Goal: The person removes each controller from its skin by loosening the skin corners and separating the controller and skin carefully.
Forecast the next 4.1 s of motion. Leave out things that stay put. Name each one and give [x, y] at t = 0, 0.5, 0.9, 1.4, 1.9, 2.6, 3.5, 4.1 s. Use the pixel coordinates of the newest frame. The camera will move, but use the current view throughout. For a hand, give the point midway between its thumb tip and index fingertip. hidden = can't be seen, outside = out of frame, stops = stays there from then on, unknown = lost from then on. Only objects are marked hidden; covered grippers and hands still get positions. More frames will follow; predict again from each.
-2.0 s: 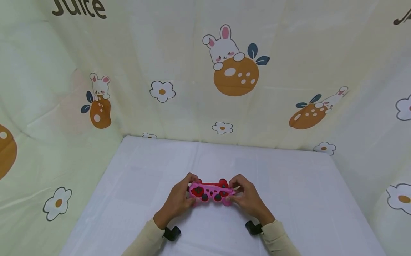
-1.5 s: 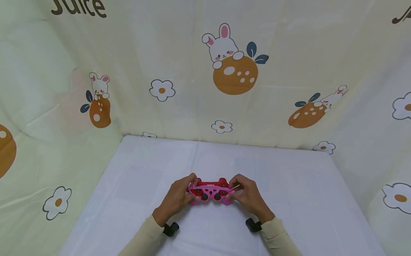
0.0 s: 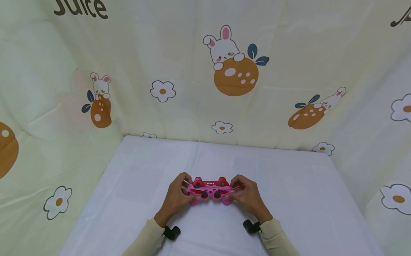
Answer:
left hand: [203, 188] [202, 187] [203, 187] [202, 188] [203, 191] [212, 184] [220, 183] [221, 184]
right hand: [234, 189] [234, 190] [230, 189] [232, 190] [232, 191] [228, 183] [222, 183] [221, 180]

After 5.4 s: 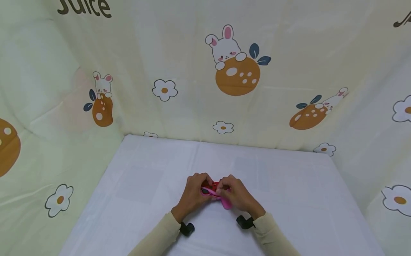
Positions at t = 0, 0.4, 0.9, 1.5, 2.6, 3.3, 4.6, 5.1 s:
red game controller: [213, 187] [214, 186] [209, 185] [203, 185] [203, 186] [210, 187] stops
pink silicone controller skin: [213, 193] [213, 194] [211, 193] [205, 194] [201, 194] [210, 195] stops
left hand: [221, 188] [221, 189] [212, 185] [211, 185] [209, 187] [205, 188] stops
right hand: [223, 191] [223, 193] [217, 187] [211, 186] [209, 192] [223, 185] [232, 194] [231, 193]

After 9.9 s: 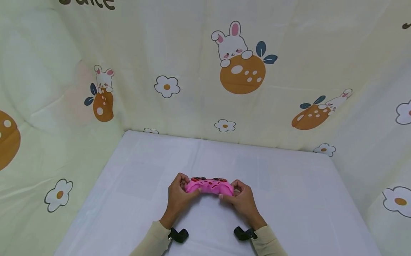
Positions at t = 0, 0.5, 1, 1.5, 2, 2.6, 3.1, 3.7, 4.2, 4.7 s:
pink silicone controller skin: [210, 187] [210, 187] [209, 192] [209, 193] [209, 198] [209, 195] [209, 189] [212, 189] stops
left hand: [203, 183] [203, 184] [203, 185] [205, 192] [204, 193] [201, 189] stops

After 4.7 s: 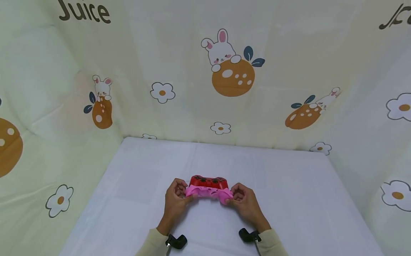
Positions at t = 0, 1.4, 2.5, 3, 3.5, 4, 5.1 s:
red game controller: [209, 183] [199, 178] stops
pink silicone controller skin: [209, 193] [204, 203] [199, 205] [204, 206] [214, 206] [216, 206] [215, 212]
left hand: [199, 188] [197, 196] [197, 206] [197, 201] [221, 193] [228, 196] [220, 192]
right hand: [233, 194] [212, 195] [204, 189] [223, 189] [230, 200] [229, 203] [235, 215]

